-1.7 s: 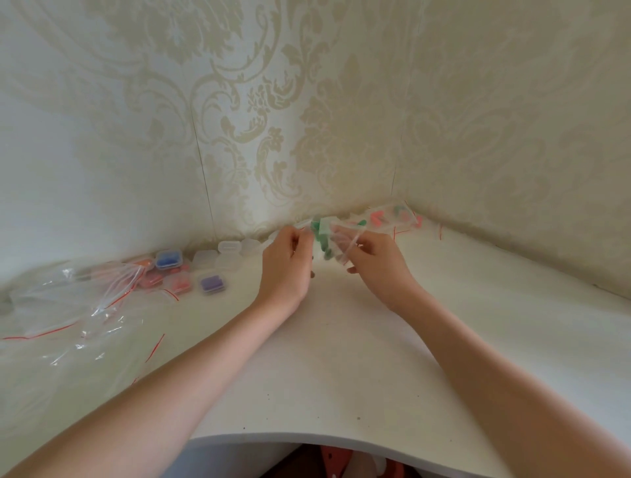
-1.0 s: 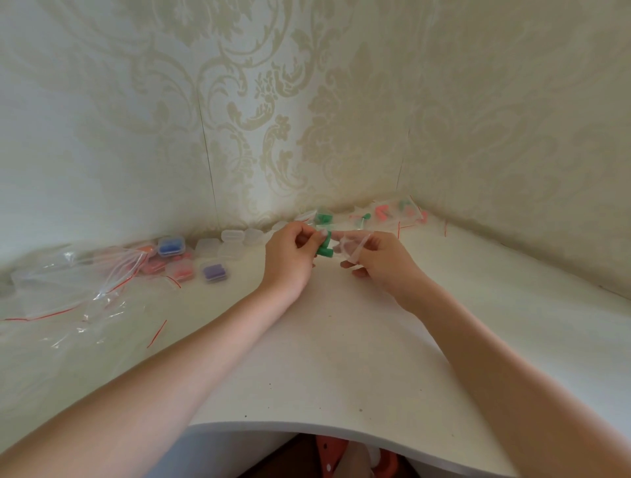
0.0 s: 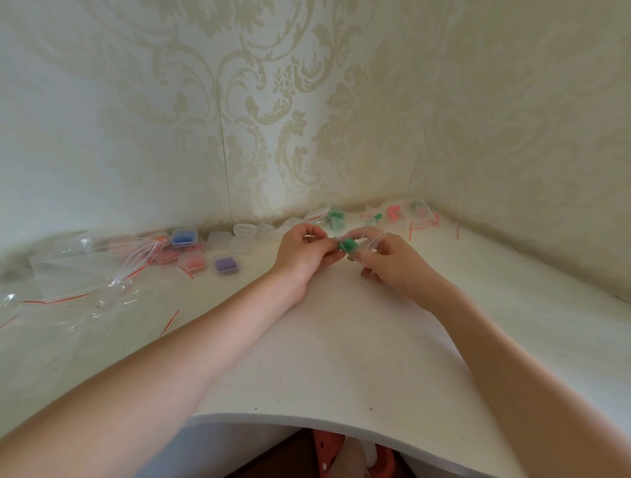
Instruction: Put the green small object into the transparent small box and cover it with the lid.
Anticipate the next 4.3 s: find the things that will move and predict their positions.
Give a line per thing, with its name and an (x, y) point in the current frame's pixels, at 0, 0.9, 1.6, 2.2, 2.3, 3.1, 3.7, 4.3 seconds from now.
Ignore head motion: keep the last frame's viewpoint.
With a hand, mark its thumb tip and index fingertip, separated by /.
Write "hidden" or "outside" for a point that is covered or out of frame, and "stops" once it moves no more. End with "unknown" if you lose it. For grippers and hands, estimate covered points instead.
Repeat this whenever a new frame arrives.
clear zip bag with red stripe: (359, 242) (353, 247) (271, 264) (246, 290) (246, 290) hidden hidden hidden
green foam earplug: (346, 244) (348, 245) (391, 234) hidden hidden hidden hidden hidden
green foam earplug: (350, 247) (356, 250) hidden hidden hidden hidden (382, 250) (398, 243)
small transparent lidded box: (245, 231) (245, 231) (265, 220) (283, 212) (286, 210) (342, 239) (342, 227) (373, 259)
left hand: (337, 243)/(327, 237) (337, 240)/(315, 232) (255, 219)/(268, 226) (262, 219)/(262, 201) (297, 223)/(294, 194) (353, 252)/(348, 231) (347, 219)/(353, 229) (370, 253)/(384, 264)
right hand: (348, 243)/(340, 242) (339, 249)/(338, 245) (390, 221)/(378, 226) (389, 242)/(364, 245) (376, 236)/(356, 240) (346, 233)/(359, 249) (349, 230)/(347, 225) (376, 227)/(364, 239)

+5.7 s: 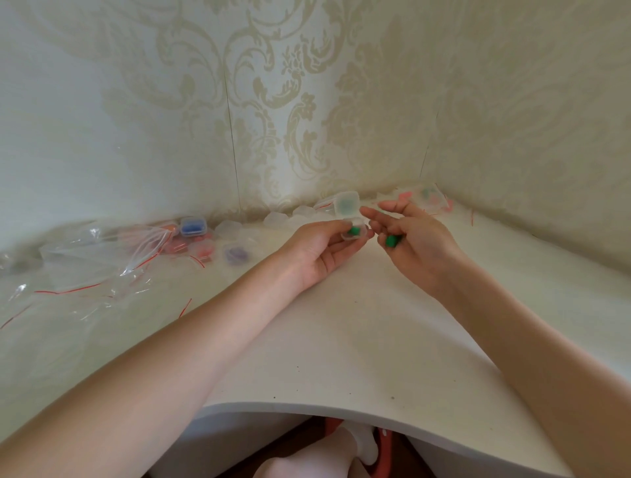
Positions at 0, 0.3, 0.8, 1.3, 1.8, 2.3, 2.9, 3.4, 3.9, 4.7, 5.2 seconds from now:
green foam earplug: (354, 232) (346, 234) (346, 233) (349, 235) (357, 238) (356, 239) (352, 235) (360, 241) (293, 242) (242, 241) (211, 241)
green foam earplug: (391, 240) (380, 235) (386, 238) (374, 226) (362, 241) (364, 240) (356, 237) (365, 239) (298, 243) (246, 242) (214, 242)
small transparent lidded box: (351, 225) (345, 226) (349, 228) (358, 230) (360, 240) (361, 240) (354, 236) (362, 240) (298, 242) (244, 241) (212, 240)
small transparent lidded box: (276, 220) (276, 220) (276, 220) (276, 220) (276, 220) (276, 220) (276, 220) (276, 220) (276, 220) (276, 230) (330, 227)
left hand: (353, 229)/(359, 227) (350, 230)/(353, 225) (350, 226)/(354, 226) (345, 241)/(359, 225) (357, 236)/(360, 224) (348, 234)/(356, 224) (358, 233)/(345, 219) (313, 235)/(308, 215) (210, 264)/(228, 233) (243, 254)/(244, 253) (330, 211)/(347, 225)
right hand: (386, 234)/(380, 209) (375, 216)/(384, 207) (390, 232)/(366, 225) (374, 213)/(380, 209) (367, 226)/(366, 229) (383, 207)/(372, 201) (353, 223)/(366, 215) (359, 236)/(357, 223) (299, 238)/(299, 224) (269, 236)/(265, 209) (321, 236)/(322, 206)

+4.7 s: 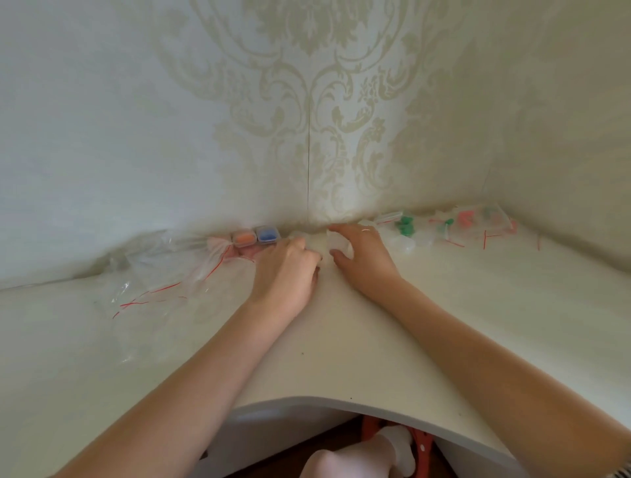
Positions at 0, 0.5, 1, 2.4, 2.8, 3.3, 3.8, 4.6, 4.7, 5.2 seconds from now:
green foam earplug: (313, 254) (285, 252) stops
green foam earplug: (316, 255) (288, 253) stops
small transparent lidded box: (315, 254) (286, 251) stops
small transparent lidded box: (340, 243) (396, 246) (403, 258) (429, 278) (402, 251) hidden hidden hidden hidden hidden
clear zip bag with red stripe: (446, 232) (446, 232) (446, 232) (446, 232) (446, 232) (432, 227) (428, 246) (413, 258) (413, 258) (402, 264)
green foam earplug: hidden hidden hidden hidden hidden (417, 240) (405, 263) (407, 274) (407, 275) (408, 283)
left hand: (312, 264)/(312, 263) (397, 232)/(414, 247) (407, 241)/(424, 259) (430, 274)/(447, 279) (412, 264)/(405, 250) (410, 241)/(403, 234) (442, 260)/(433, 242) (407, 246)/(406, 255) (406, 246)/(405, 256) (383, 232)/(382, 243)
right hand: (334, 248)/(331, 224) (388, 255)/(390, 227) (403, 270)/(401, 240) (434, 246)/(417, 251) (464, 256)/(443, 220) (461, 204)/(456, 198) (430, 226)/(440, 238) (404, 242)/(425, 258) (403, 244)/(420, 257) (403, 261)/(419, 276)

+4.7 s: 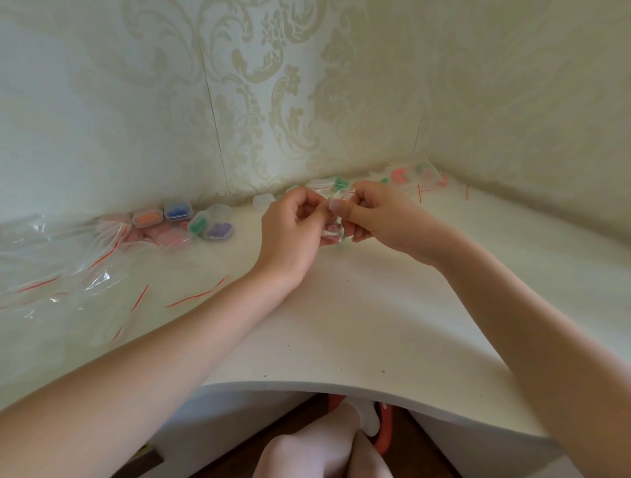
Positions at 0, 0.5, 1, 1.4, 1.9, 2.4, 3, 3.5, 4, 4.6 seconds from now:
clear zip bag with red stripe: (335, 215) (324, 223) (353, 214) (330, 191) (336, 200) (315, 202) (310, 197) (312, 195) (311, 196) (317, 198)
green foam earplug: (332, 235) (334, 242) (326, 211) (320, 187) (329, 204) (317, 207) (318, 205) (325, 204) (332, 194) (335, 202)
green foam earplug: hidden hidden hidden (306, 183) (328, 213) (310, 205) (314, 206) (320, 206) (319, 202) (332, 210)
left hand: (329, 203)/(328, 214) (303, 191)/(301, 203) (345, 198)/(339, 205) (289, 170)/(303, 180) (309, 189)/(319, 192) (291, 198)/(300, 197) (290, 202)/(296, 200) (284, 188)/(296, 193) (291, 204)/(299, 197) (295, 194)/(306, 196)
right hand: (324, 201)/(344, 214) (325, 219)/(342, 233) (341, 211)/(335, 232) (351, 203)/(319, 159) (325, 212)/(329, 207) (330, 211)/(321, 212) (332, 208)/(332, 202) (326, 209)/(333, 205) (328, 201)/(331, 200) (332, 211)/(341, 209)

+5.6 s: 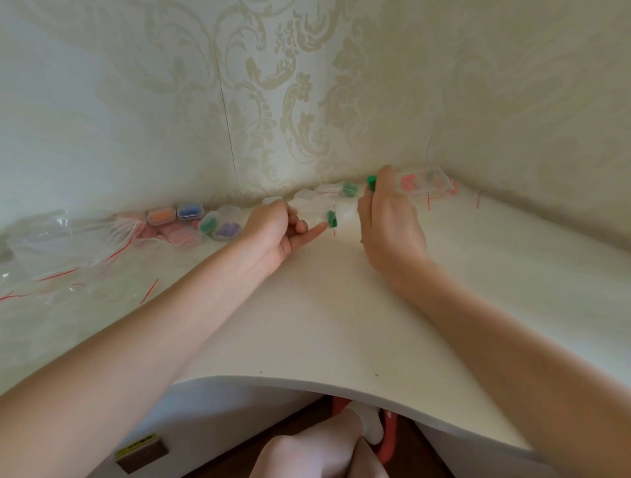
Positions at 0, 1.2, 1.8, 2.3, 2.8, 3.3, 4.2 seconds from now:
small transparent lidded box: hidden (336, 213) (336, 213) (336, 213) (329, 226) (342, 223) (336, 231)
clear zip bag with red stripe: (317, 211) (234, 166) (89, 233) (75, 230) stops
green foam earplug: (373, 182) hidden hidden hidden (374, 223) (360, 222) (335, 221)
left hand: (294, 217)/(299, 205) (195, 159)/(197, 160) (25, 215)/(61, 203) (327, 237)/(323, 210) (334, 229)/(330, 206) (348, 227)/(345, 212) (330, 222)/(325, 220)
right hand: (373, 191)/(372, 189) (358, 209)/(376, 227) (363, 195)/(365, 222) (369, 210)/(371, 211) (344, 212)/(347, 214) (338, 207)/(341, 211) (339, 214)/(338, 215)

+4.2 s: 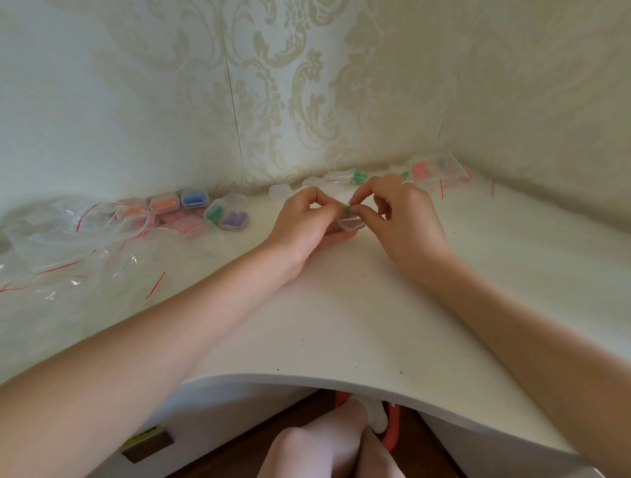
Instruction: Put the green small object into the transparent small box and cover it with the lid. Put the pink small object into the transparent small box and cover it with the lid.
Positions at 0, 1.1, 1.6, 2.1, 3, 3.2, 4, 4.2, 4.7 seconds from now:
small transparent lidded box: (350, 220) (344, 214) (343, 208) (339, 216) (224, 191) (198, 186) stops
green foam earplug: (349, 210) (348, 215) (348, 211) (343, 217) (229, 192) (202, 186) stops
green foam earplug: hidden (342, 211) (339, 208) (337, 214) (221, 191) (195, 186) stops
zip bag of pink earplugs: (426, 169) (426, 169) (426, 169) (426, 169) (426, 169) (426, 169) (417, 159) (414, 166) (411, 165)
left hand: (344, 210)/(339, 209) (337, 210)/(347, 205) (328, 197)/(328, 195) (334, 209)/(322, 199) (212, 169)/(217, 153) (310, 205)/(316, 197) (323, 205)/(330, 195) (371, 190)/(372, 182) (397, 173)/(412, 181)
right hand: (353, 202)/(352, 203) (351, 197)/(360, 208) (372, 177)/(360, 175) (371, 183)/(357, 194) (395, 193)/(381, 192) (415, 205)/(407, 176) (459, 160)/(446, 158) (455, 155)/(445, 155) (412, 180)/(414, 170)

